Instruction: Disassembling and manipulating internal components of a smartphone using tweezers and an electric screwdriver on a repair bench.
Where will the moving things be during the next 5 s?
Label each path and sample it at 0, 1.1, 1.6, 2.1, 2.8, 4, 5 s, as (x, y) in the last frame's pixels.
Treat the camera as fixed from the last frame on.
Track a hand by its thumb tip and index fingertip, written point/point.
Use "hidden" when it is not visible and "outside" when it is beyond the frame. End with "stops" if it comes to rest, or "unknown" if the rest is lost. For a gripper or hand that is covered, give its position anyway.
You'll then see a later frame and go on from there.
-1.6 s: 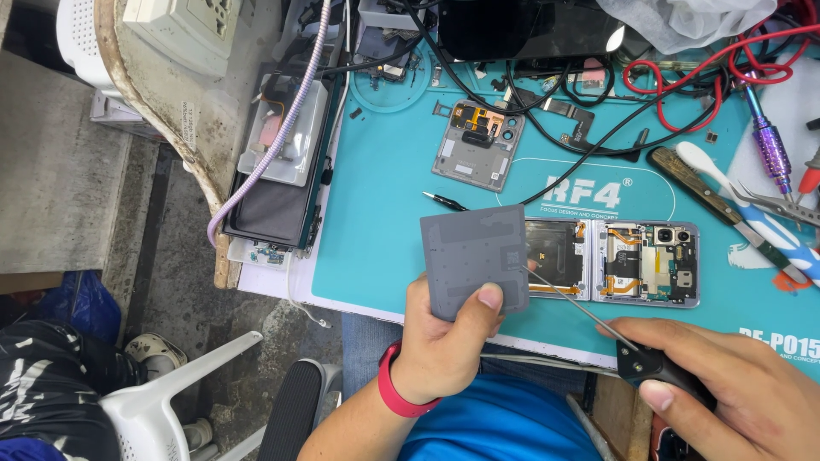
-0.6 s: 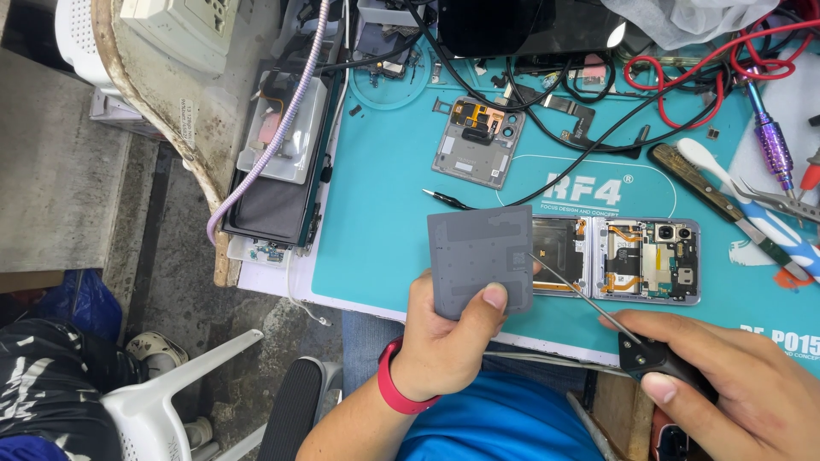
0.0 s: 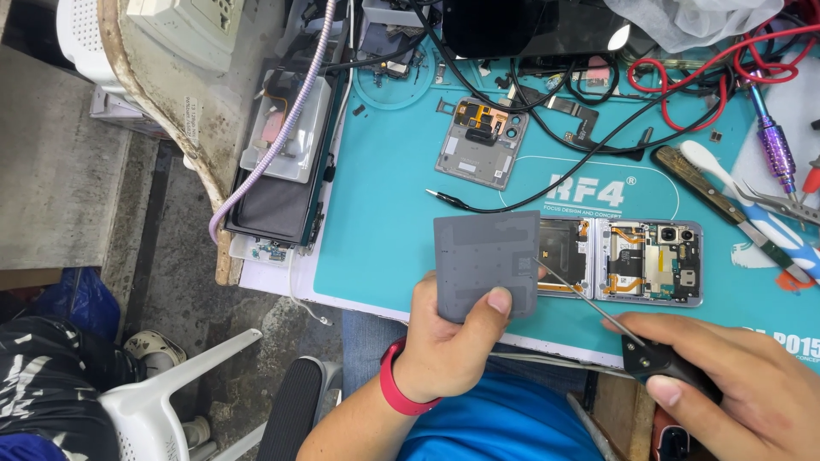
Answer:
plain gray phone back panel: (487, 265) (485, 264) (488, 265) (467, 241) (521, 274) (675, 328) (589, 394)
black electric screwdriver: (669, 373) (667, 371) (668, 368) (659, 408) (665, 414) (752, 368) (722, 390)
left hand: (503, 288)/(532, 274) (504, 290)/(532, 271) (505, 290)/(533, 277) (492, 276)/(526, 291) (526, 289)/(530, 260) (454, 349)/(411, 281) (602, 411)/(621, 428)
right hand: (653, 371)/(616, 315) (649, 367)/(613, 315) (657, 366)/(617, 311) (633, 406)/(598, 360) (633, 417)/(600, 354) (723, 337)/(741, 279) (668, 366)/(686, 321)

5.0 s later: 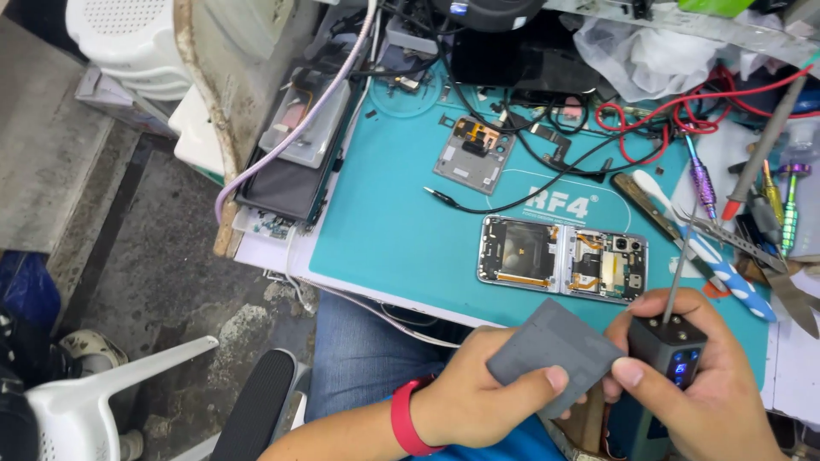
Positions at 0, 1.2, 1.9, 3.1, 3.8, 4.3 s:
plain gray phone back panel: (553, 357) (464, 254) (469, 258) (475, 264) (467, 256) (503, 274)
black electric screwdriver: (659, 371) (616, 368) (621, 361) (625, 356) (633, 353) (663, 358)
left hand: (564, 370)/(578, 387) (474, 257)/(506, 238) (479, 259)/(520, 244) (492, 265)/(521, 252) (476, 262)/(516, 247) (523, 274)/(557, 283)
right hand: (617, 351)/(633, 315) (590, 369)/(559, 309) (598, 364)/(569, 307) (605, 355)/(578, 299) (603, 361)/(594, 309) (619, 350)/(629, 310)

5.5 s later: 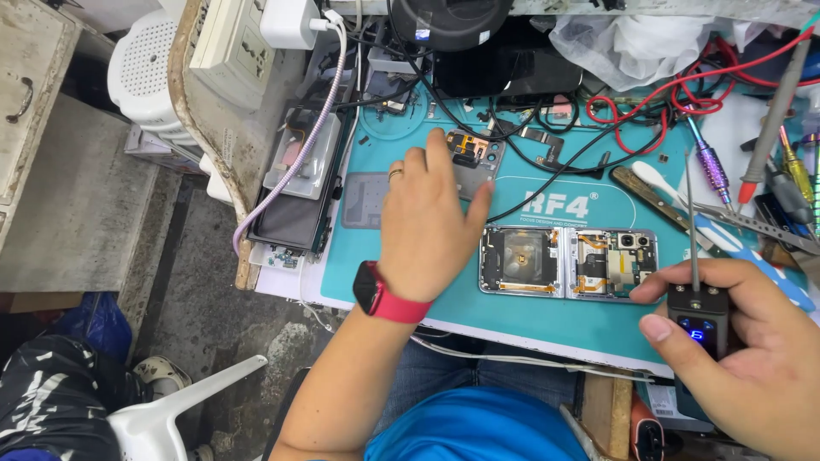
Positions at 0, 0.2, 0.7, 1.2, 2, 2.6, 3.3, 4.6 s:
phone cover with camera lenses and orange flex: (470, 164) (469, 162) (438, 175) (466, 201) (350, 180) (321, 292) (400, 264) (471, 244)
black electric screwdriver: (698, 333) (711, 329) (706, 329) (715, 329) (536, 120) (559, 210) (594, 155) (633, 377)
black probe cable: (553, 178) (553, 178) (553, 178) (553, 178) (546, 191) (535, 208) (515, 167) (520, 160)
dark flat flex cable: (542, 138) (542, 138) (508, 175) (536, 174) (454, 70) (437, 83) (418, 97) (418, 97)
left hand: (484, 185)/(439, 137) (488, 186)/(440, 128) (435, 182)/(432, 189) (465, 219)/(458, 204) (351, 203)/(346, 191) (327, 309)/(332, 261) (401, 275)/(404, 234) (472, 259)/(502, 247)
right hand: (651, 320)/(665, 278) (660, 315)/(682, 274) (657, 317)/(676, 276) (664, 309)/(677, 271) (501, 150)/(481, 115) (564, 230)/(527, 194) (552, 172)/(565, 137) (607, 387)/(582, 323)

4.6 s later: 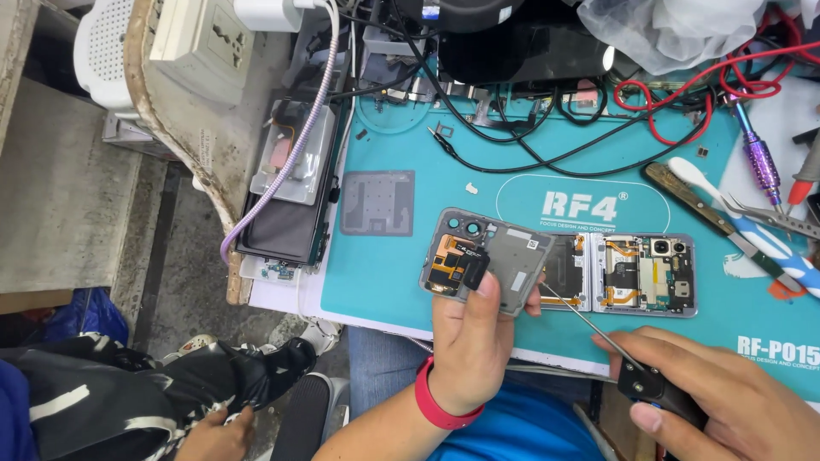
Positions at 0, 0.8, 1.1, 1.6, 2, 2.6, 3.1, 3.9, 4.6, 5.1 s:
phone cover with camera lenses and orange flex: (487, 261) (498, 265) (497, 265) (499, 267) (498, 267) (498, 267) (502, 268) (505, 267) (508, 273) (526, 266)
black electric screwdriver: (661, 396) (661, 393) (662, 392) (664, 390) (669, 388) (670, 388) (669, 386) (672, 382) (752, 372) (733, 381)
left hand: (488, 279)/(521, 263) (501, 281)/(526, 258) (501, 280)/(527, 258) (503, 283)/(527, 261) (499, 282)/(535, 274) (499, 281)/(528, 263) (505, 282)/(533, 265) (509, 284)/(537, 265) (508, 288)/(544, 300) (536, 292)/(526, 270)
right hand: (632, 406)/(603, 334) (635, 406)/(612, 332) (637, 406)/(615, 330) (636, 399)/(607, 330) (639, 395)/(605, 329) (648, 393)/(607, 322) (645, 396)/(606, 322) (650, 388)/(609, 312) (751, 359)/(704, 278) (725, 369)/(675, 295)

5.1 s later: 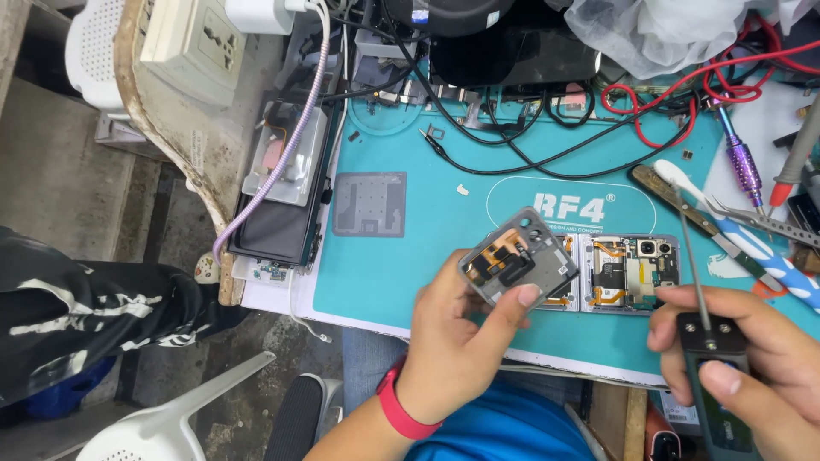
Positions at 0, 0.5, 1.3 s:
phone cover with camera lenses and orange flex: (518, 262) (492, 255) (483, 262)
left hand: (527, 288)/(517, 266) (486, 279)/(450, 209) (486, 434)/(467, 442)
right hand: (711, 363)/(663, 292) (686, 368)/(642, 299) outside/(572, 454)

